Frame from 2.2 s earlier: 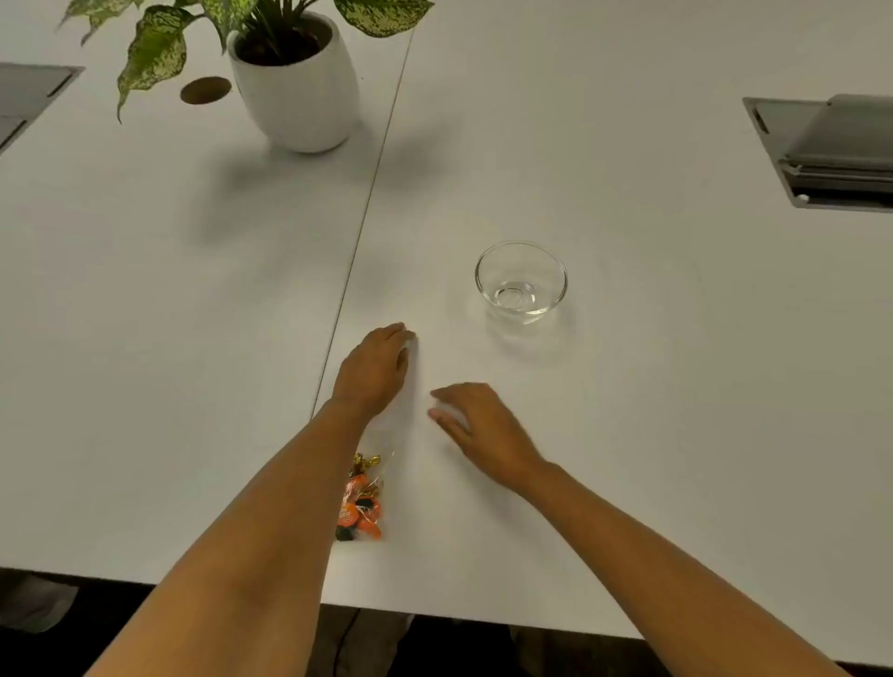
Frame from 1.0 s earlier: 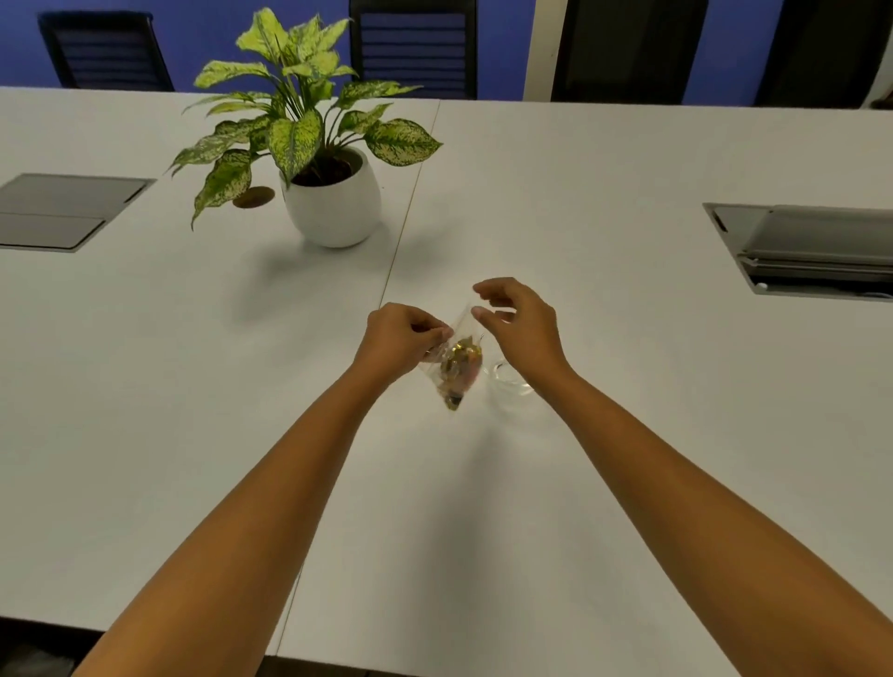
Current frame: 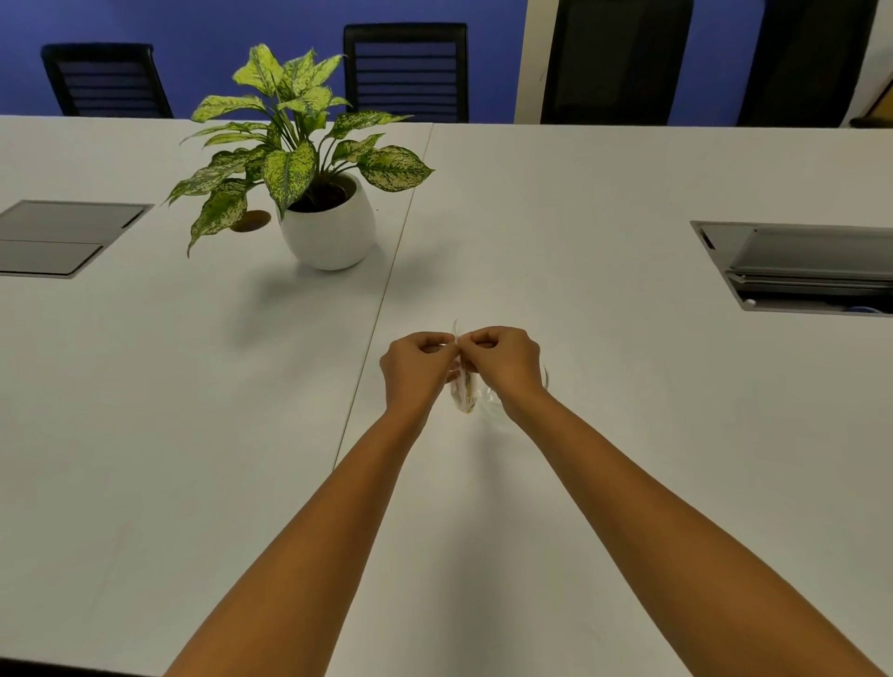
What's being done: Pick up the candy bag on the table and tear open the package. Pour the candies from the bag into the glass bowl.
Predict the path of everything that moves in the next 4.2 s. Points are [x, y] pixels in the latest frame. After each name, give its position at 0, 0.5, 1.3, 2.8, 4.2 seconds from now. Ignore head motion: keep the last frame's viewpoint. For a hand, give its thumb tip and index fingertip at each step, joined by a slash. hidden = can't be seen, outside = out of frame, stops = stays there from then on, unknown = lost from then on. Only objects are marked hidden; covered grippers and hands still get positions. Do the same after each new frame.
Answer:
clear plastic candy bag: [463, 375] [479, 367] [487, 369] [484, 373] [524, 343]
orange and gold wrapped candies: [465, 394] [480, 384] [481, 387] [477, 376] [524, 350]
left hand: [456, 345]/[450, 339] [464, 336]/[466, 331] [472, 325]/[475, 325] [462, 346]/[458, 342] [494, 292]/[481, 298]
right hand: [465, 340]/[461, 342] [477, 326]/[475, 327] [495, 319]/[496, 321] [504, 359]/[511, 348] [541, 327]/[529, 325]

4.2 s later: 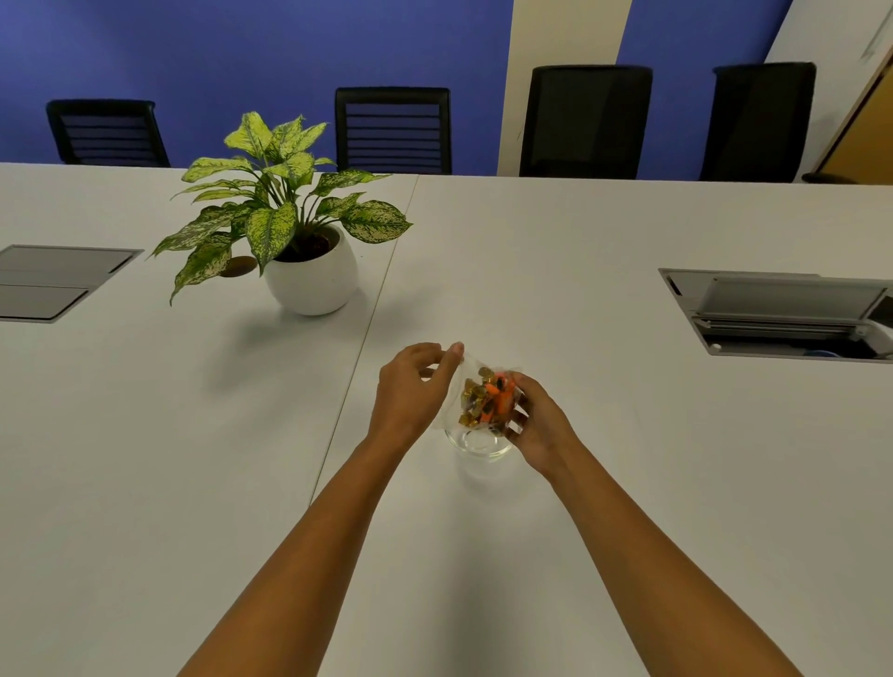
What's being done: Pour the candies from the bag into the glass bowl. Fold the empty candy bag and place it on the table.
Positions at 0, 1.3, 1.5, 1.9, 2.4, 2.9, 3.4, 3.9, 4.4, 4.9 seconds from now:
clear plastic candy bag: [483, 398] [485, 402] [485, 401] [481, 388] [473, 403] [459, 430] [436, 468] [387, 510] [372, 549] [370, 556]
orange and gold wrapped candies: [490, 401] [488, 405] [482, 423] [477, 428] stops
left hand: [457, 346]/[448, 350] [455, 405]/[449, 407] [454, 406]/[449, 409] [449, 391]/[448, 394] [422, 375]/[428, 376] [410, 401]/[413, 403] [383, 444]/[385, 440] [329, 520]/[337, 483] [304, 547]/[312, 531] [303, 557]/[302, 541]
right hand: [507, 377]/[497, 375] [498, 361]/[494, 362] [490, 362]/[486, 362] [493, 347]/[490, 347] [516, 365]/[511, 372] [511, 396]/[501, 410] [479, 447]/[474, 448] [433, 523]/[426, 513] [402, 552]/[402, 566] [401, 571]/[411, 555]

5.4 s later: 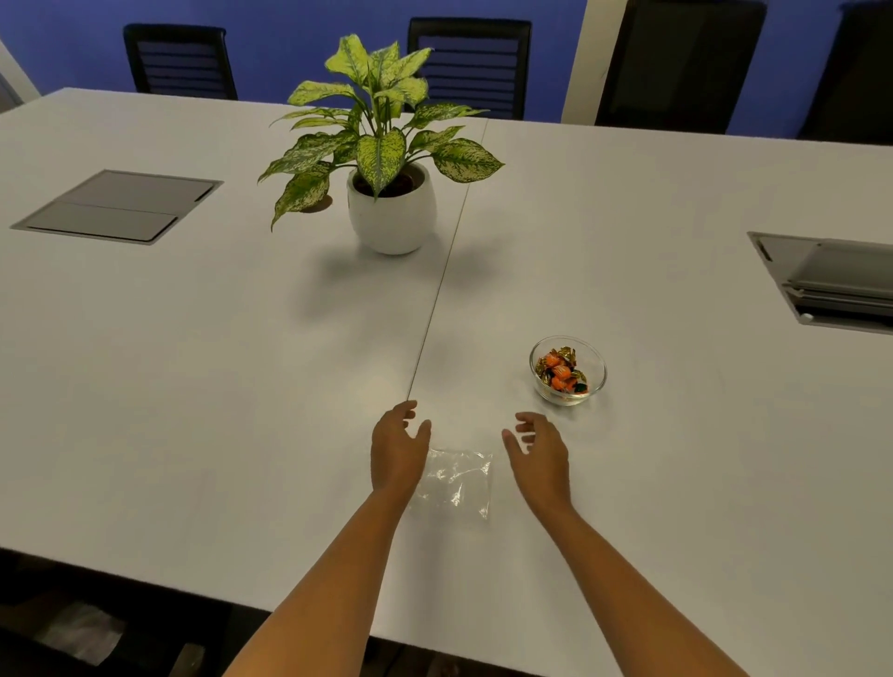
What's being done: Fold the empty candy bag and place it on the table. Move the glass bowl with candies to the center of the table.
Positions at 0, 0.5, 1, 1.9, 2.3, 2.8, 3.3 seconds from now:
small glass bowl: [567, 371] [567, 371] [569, 369] [546, 330] [484, 277] [466, 281] [462, 284]
orange and gold wrapped candies: [560, 371] [560, 371] [562, 372] [536, 335] [478, 283] [461, 288] [459, 290]
left hand: [425, 420]/[414, 401] [528, 398]/[508, 348] [576, 400]/[545, 332] [548, 360]/[523, 307] [488, 299]/[468, 258] [468, 301]/[451, 263] [460, 309]/[438, 270]
right hand: [507, 431]/[518, 416] [570, 377]/[610, 344] [567, 408]/[599, 347] [545, 368]/[561, 311] [487, 304]/[498, 258] [467, 305]/[485, 265] [466, 309]/[487, 268]

